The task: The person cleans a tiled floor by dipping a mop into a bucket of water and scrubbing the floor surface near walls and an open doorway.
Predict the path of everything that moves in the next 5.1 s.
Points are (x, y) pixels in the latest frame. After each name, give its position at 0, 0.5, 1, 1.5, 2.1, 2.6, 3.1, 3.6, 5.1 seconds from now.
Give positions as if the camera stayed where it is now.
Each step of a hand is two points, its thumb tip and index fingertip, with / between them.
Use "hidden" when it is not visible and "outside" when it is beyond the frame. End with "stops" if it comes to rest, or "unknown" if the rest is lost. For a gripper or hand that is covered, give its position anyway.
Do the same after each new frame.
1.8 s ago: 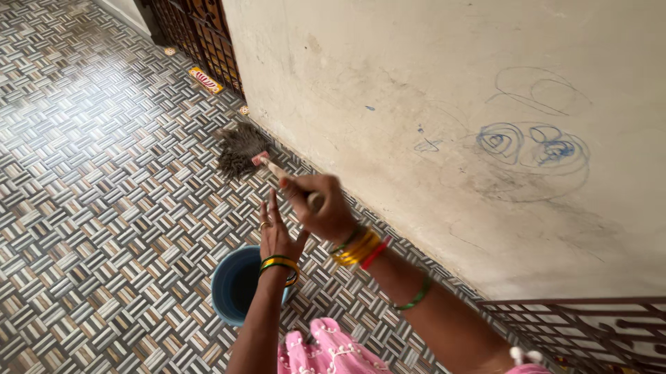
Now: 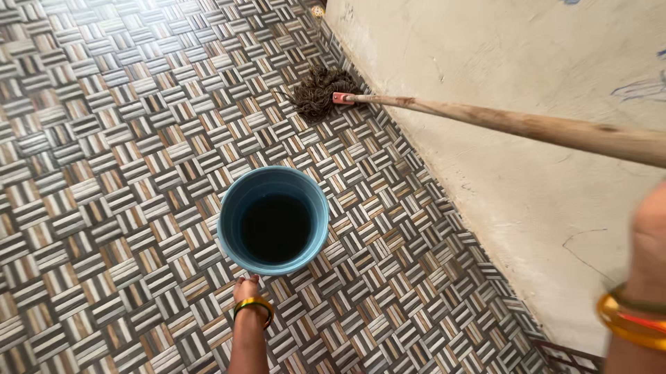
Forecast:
string mop with wooden handle: (401, 102) (389, 105) (466, 171) (525, 179) (625, 338) (638, 352) (474, 196) (584, 261) (517, 225)
blue plastic bucket: (274, 221) (268, 249) (309, 338) (367, 371) outside stops
left hand: (253, 269)/(249, 270) (270, 286)/(264, 288) (333, 339)/(321, 340) (374, 339)/(353, 338) (545, 312)/(494, 263) (567, 285)/(539, 289) (458, 254)/(457, 209) (544, 276)/(539, 253) (506, 299)/(488, 295)
right hand: (315, 237)/(309, 230) (282, 279)/(271, 274) outside (657, 204)/(642, 246) outside unknown

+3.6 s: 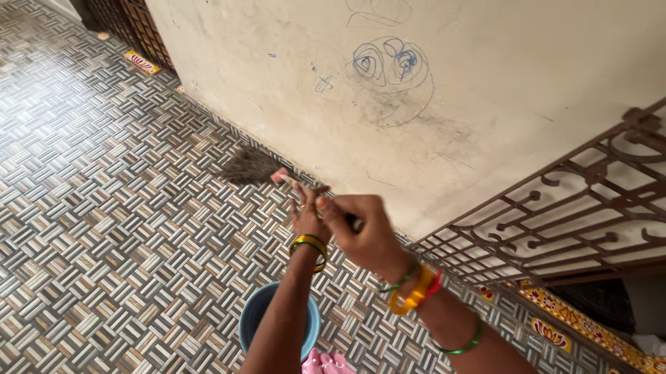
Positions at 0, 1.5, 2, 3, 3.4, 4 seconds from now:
string mop with wooden handle: (291, 183) (257, 179) (232, 157) (271, 194) (265, 181) (311, 257)
left hand: (335, 203)/(330, 190) (316, 227)/(309, 230) (273, 231)/(236, 188) (313, 220)/(303, 206) (257, 240)/(277, 221) (362, 233)/(358, 225)
right hand: (321, 204)/(329, 225) (319, 274)/(324, 281) (259, 180)/(260, 192) (321, 248)/(320, 245) (289, 196)/(302, 218) (366, 230)/(390, 268)

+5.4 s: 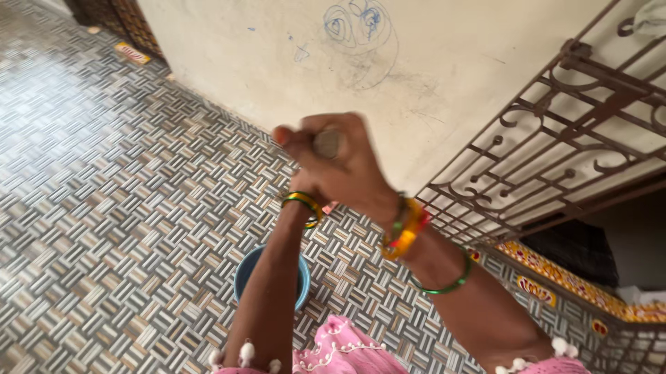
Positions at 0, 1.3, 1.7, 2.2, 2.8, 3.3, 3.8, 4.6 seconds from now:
string mop with wooden handle: (327, 206) (203, 201) (186, 199) (189, 258) (151, 221) (154, 224) (104, 285) (120, 232)
left hand: (340, 170)/(340, 171) (228, 190)/(224, 193) (226, 196)/(220, 196) (257, 199)/(250, 193) (208, 207)/(200, 211) (224, 246)/(208, 225) (207, 211)/(189, 222) (184, 262)/(183, 252)
right hand: (282, 146)/(306, 169) (115, 177)/(168, 192) (157, 240)/(167, 235) (185, 166)/(242, 192) (145, 265)/(177, 265) (183, 301)/(192, 291) (68, 243)/(134, 264) (146, 319)/(162, 306)

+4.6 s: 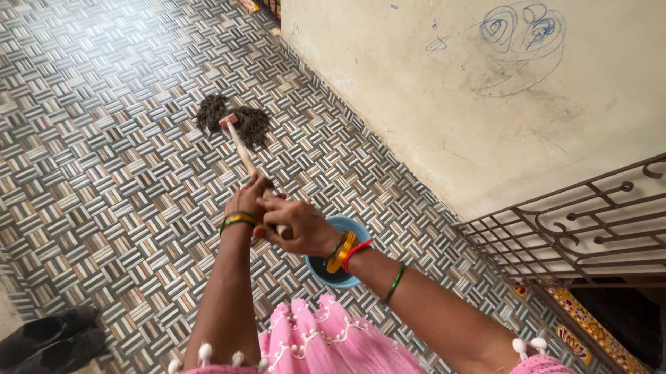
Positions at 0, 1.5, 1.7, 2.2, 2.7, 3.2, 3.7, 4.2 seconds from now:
string mop with wooden handle: (242, 152) (211, 213) (202, 232) (202, 324) (176, 244) (165, 261) outside (105, 298)
left hand: (272, 198)/(273, 190) (261, 238)/(255, 233) (262, 223)/(261, 220) (292, 219)/(286, 215) (234, 228)/(233, 222) (221, 245)/(218, 242) (224, 236)/(229, 260) (206, 219)/(209, 237)
right hand: (259, 231)/(271, 224) (255, 323)/(263, 305) (259, 337)/(263, 315) (326, 322)/(327, 311) (218, 312)/(222, 307) (182, 345)/(192, 335) (219, 303)/(261, 325) (209, 279)/(217, 296)

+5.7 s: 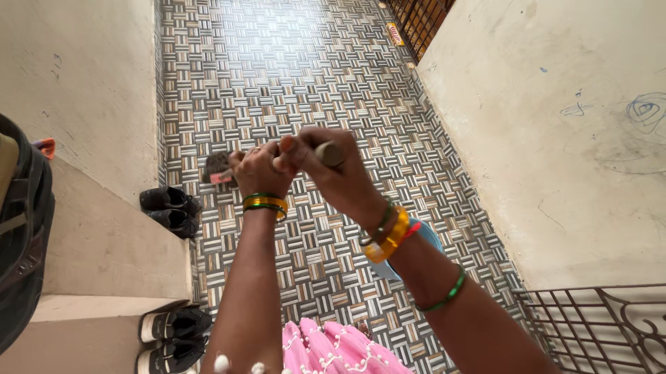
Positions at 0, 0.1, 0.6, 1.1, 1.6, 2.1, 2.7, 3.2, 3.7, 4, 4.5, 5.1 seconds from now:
string mop with wooden handle: (226, 175) (228, 166) (239, 211) (268, 275) (264, 250) (239, 282) (245, 310) (290, 255) (324, 263) (326, 226) (269, 317) (353, 260)
left hand: (292, 146)/(281, 160) (288, 151)/(277, 166) (292, 183)/(285, 185) (325, 210)/(306, 224) (320, 179)/(318, 190) (296, 190)/(293, 193) (309, 208)/(303, 232) (353, 208)/(346, 224) (388, 208)/(388, 208) (332, 201)/(329, 205) (315, 228)/(315, 229) (409, 210)/(399, 198)
right hand: (289, 146)/(286, 161) (282, 162)/(280, 174) (291, 198)/(297, 215) (333, 229)/(346, 254) (366, 146)/(376, 182) (331, 139)/(355, 169) (382, 193)/(389, 232) (423, 233)/(443, 224) (441, 182)/(443, 214) (382, 148)/(386, 185) (375, 197)/(380, 229) (437, 203)/(446, 214)

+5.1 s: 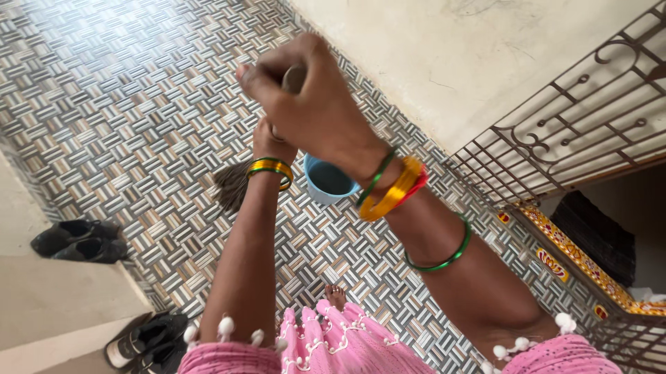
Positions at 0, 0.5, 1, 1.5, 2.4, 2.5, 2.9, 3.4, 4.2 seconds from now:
string mop with wooden handle: (241, 182) (294, 162) (241, 185) (247, 143) (157, 270) (181, 274) (272, 290) (289, 326) outside
left hand: (290, 117)/(277, 110) (299, 109)/(286, 102) (242, 153)/(235, 162) (224, 146)/(226, 148) (171, 223)/(164, 241) (198, 222)/(187, 238) (287, 193)/(285, 205) (245, 241)/(223, 229) (178, 288)/(148, 265)
right hand: (242, 71)/(264, 82) (208, 38)/(230, 49) (144, 79)/(202, 106) (170, 153)/(203, 170) (20, 303)/(129, 271) (72, 309)/(146, 291) (213, 283)/(263, 270) outside outside

